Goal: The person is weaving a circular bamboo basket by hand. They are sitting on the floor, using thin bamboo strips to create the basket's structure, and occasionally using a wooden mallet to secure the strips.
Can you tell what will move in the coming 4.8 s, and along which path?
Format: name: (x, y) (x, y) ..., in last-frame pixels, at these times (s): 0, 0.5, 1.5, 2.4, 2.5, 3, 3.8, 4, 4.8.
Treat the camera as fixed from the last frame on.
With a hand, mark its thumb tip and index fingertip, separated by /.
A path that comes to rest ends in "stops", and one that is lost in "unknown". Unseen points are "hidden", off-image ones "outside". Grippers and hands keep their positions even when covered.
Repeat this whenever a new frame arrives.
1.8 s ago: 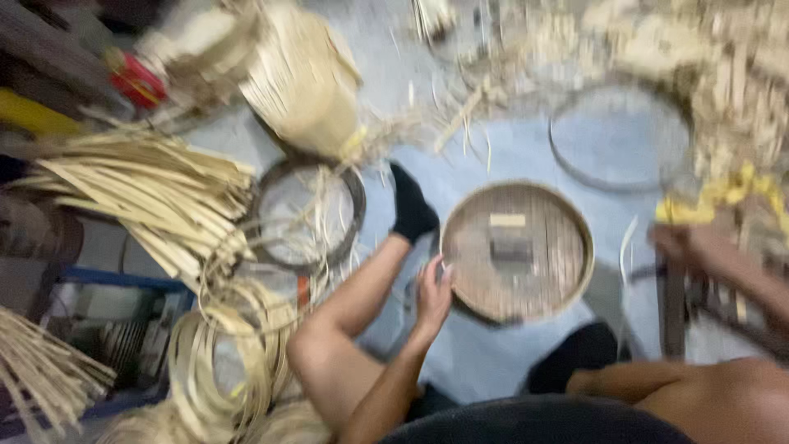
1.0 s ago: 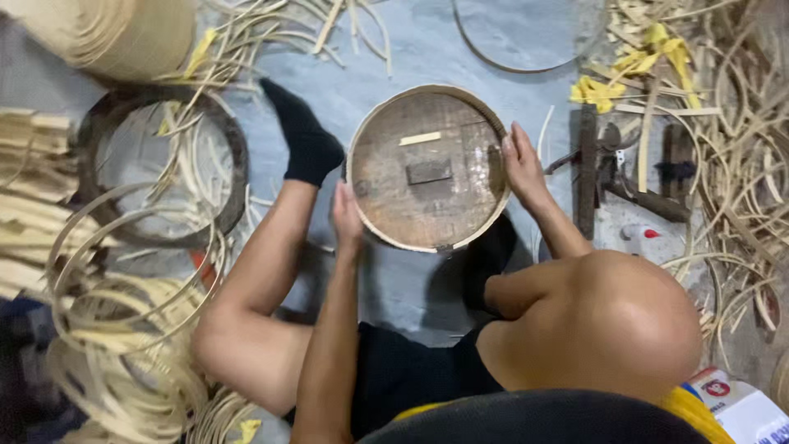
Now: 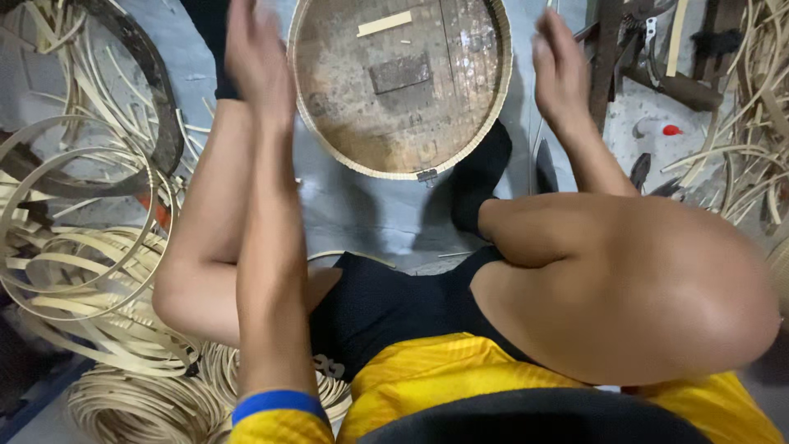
round wooden basket form with woven bamboo wall: (399, 68) (411, 71) (436, 70) (442, 110) (421, 120) (409, 123) (407, 82) (404, 82) (406, 119)
thin bamboo hoop: outside outside outside outside (344, 246) (329, 72) (215, 94) (254, 96) outside
small metal binder clip: (427, 175) (427, 175) (427, 175) (427, 175) (427, 175) (428, 182) (430, 193) (429, 193) (415, 195)
left hand: (272, 19)/outside (415, 176)/(414, 172) (164, 199)/(161, 196) (306, 139)/(308, 120) (298, 123)/(291, 93) (261, 138)/(255, 122) (221, 163)/(214, 147) (222, 153)/(209, 131) (288, 72)/(302, 47)
right hand: (541, 40)/(548, 5) (455, 174)/(449, 165) (593, 81)/(593, 71) (565, 16)/(534, 17) (511, 117)/(476, 110) (453, 182)/(417, 173) (443, 199)/(430, 178) (447, 209)/(431, 169) outside

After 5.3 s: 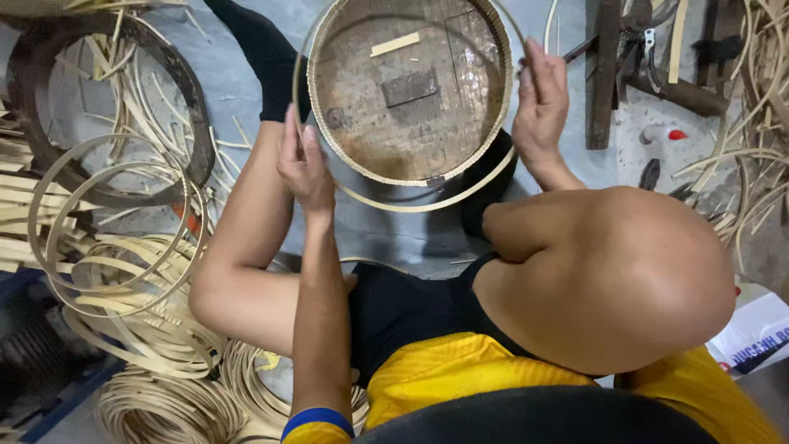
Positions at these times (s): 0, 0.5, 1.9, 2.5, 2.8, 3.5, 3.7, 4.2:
round wooden basket form with woven bamboo wall: (408, 86) (414, 84) (401, 58) (407, 70) (402, 68) (397, 92) (405, 108) (397, 88)
thin bamboo hoop: (404, 92) (416, 83) (407, 66) hidden hidden hidden hidden hidden
left hand: (308, 126)/(292, 102) (316, 113)/(312, 96) (307, 109)/(305, 93) (322, 114)/(329, 106) (325, 127)/(331, 117) (287, 89)/(319, 68) (300, 77)/(341, 79) (309, 126)/(336, 108)
right hand: (523, 70)/(528, 40) (516, 60)/(518, 35) (524, 38)/(512, 27) (501, 40)/(491, 33) (501, 70)/(501, 60) (509, 33)/(487, 28) (504, 26)/(474, 43) (514, 68)/(480, 68)

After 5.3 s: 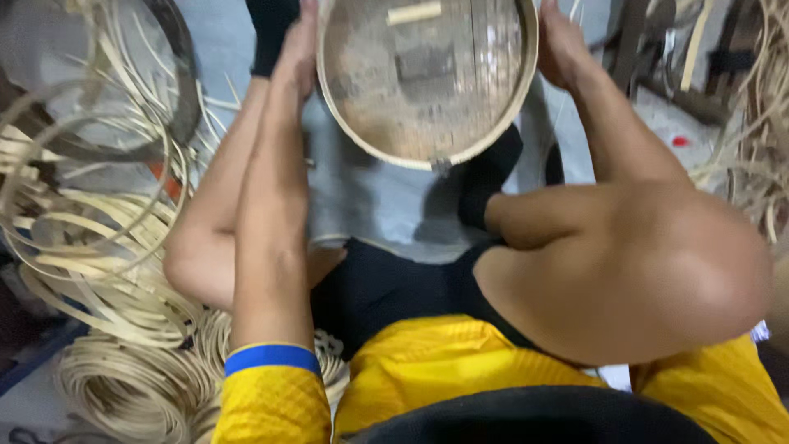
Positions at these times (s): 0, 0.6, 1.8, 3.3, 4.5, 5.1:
round wooden basket form with woven bamboo wall: (427, 59) (417, 72) (433, 78) (372, 144) stops
thin bamboo hoop: (80, 166) (80, 166) (63, 179) (297, 152) (220, 65) (358, 121)
small metal binder clip: (440, 164) (435, 178) hidden (427, 119) stops
left hand: outside/(342, 18) (425, 173)/(420, 169) (183, 165)/(184, 167) (208, 138)/(233, 106) (302, 160)/(291, 113) (281, 130)/(268, 87)
right hand: (548, 4)/(514, 20) (449, 177)/(447, 166) (455, 199)/(442, 165) outside (474, 95)/(490, 72) outside

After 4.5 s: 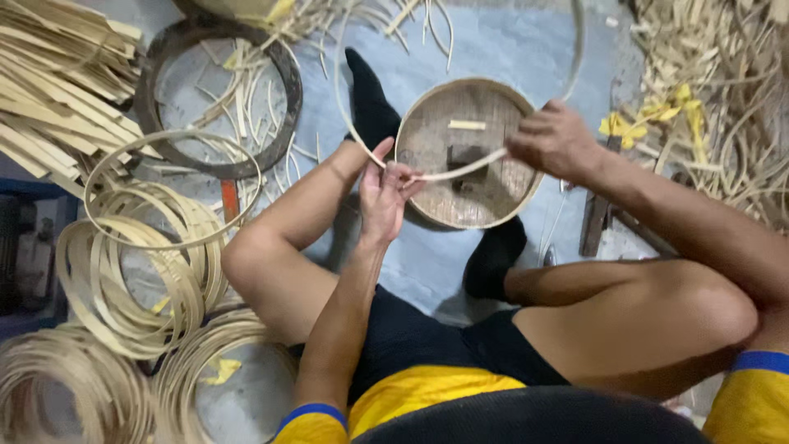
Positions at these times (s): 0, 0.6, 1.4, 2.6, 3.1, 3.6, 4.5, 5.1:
round wooden basket form with woven bamboo wall: (469, 153) (469, 153) (469, 135) (475, 149) (479, 150) (467, 158) (446, 162) (450, 172)
thin bamboo hoop: (459, 62) (497, 107) (491, 108) (510, 93) (504, 86) (516, 88) (487, 120) (490, 123)
left hand: (394, 170)/(389, 144) (378, 153)/(372, 129) (391, 124)/(388, 112) (429, 83)/(435, 84) (421, 98)/(422, 91) (439, 75)/(442, 75) (422, 199)/(420, 211) (466, 215)/(467, 210)
right hand: (508, 158)/(518, 147) (577, 97)/(577, 71) (541, 130)/(541, 130) (539, 105)/(535, 101) (553, 106)/(549, 97) (542, 99)/(535, 94) (522, 196)/(522, 208) (495, 218)/(496, 212)

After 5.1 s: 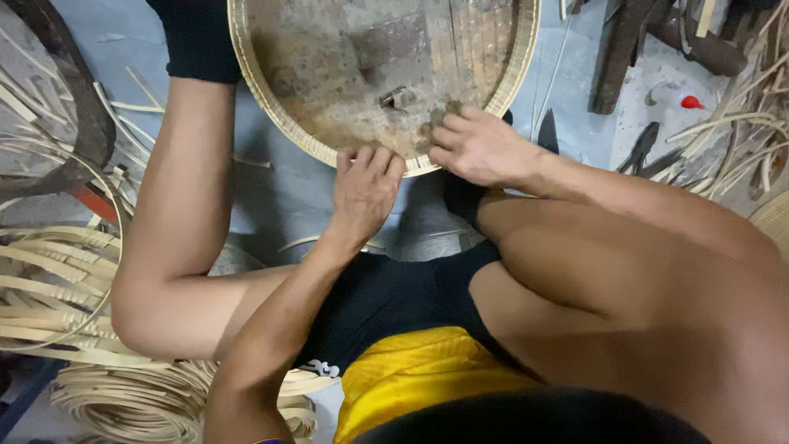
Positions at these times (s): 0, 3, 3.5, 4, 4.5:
round wooden basket form with woven bamboo wall: (385, 49) outside stops
wide bamboo hoop: hidden outside (185, 109) (427, 151) (392, 235)
left hand: (400, 172)/(399, 165) outside outside (150, 172)/(108, 89) (192, 235)/(107, 200)
right hand: (444, 162)/(445, 152) (216, 84)/(140, 56) unknown

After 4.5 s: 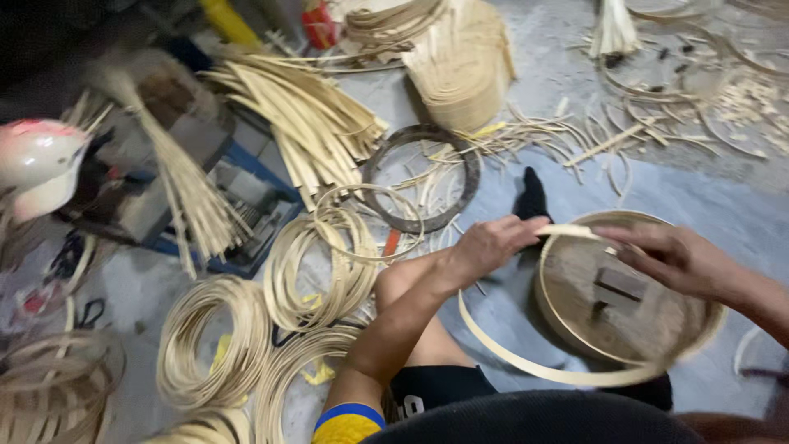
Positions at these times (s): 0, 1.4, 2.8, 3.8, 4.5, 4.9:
wide bamboo hoop: (573, 302) (559, 210) (589, 335) (571, 323) (673, 233) (659, 207)
left hand: (535, 243)/(543, 222) (473, 256)/(473, 248) (544, 251)/(546, 226) (550, 224)/(536, 222) (558, 260)/(553, 232) (565, 255)/(551, 232)
right hand: (617, 267)/(589, 238) (672, 220)/(681, 177) (618, 259)/(601, 229) (643, 278)/(619, 251) outside (669, 316)/(673, 286)

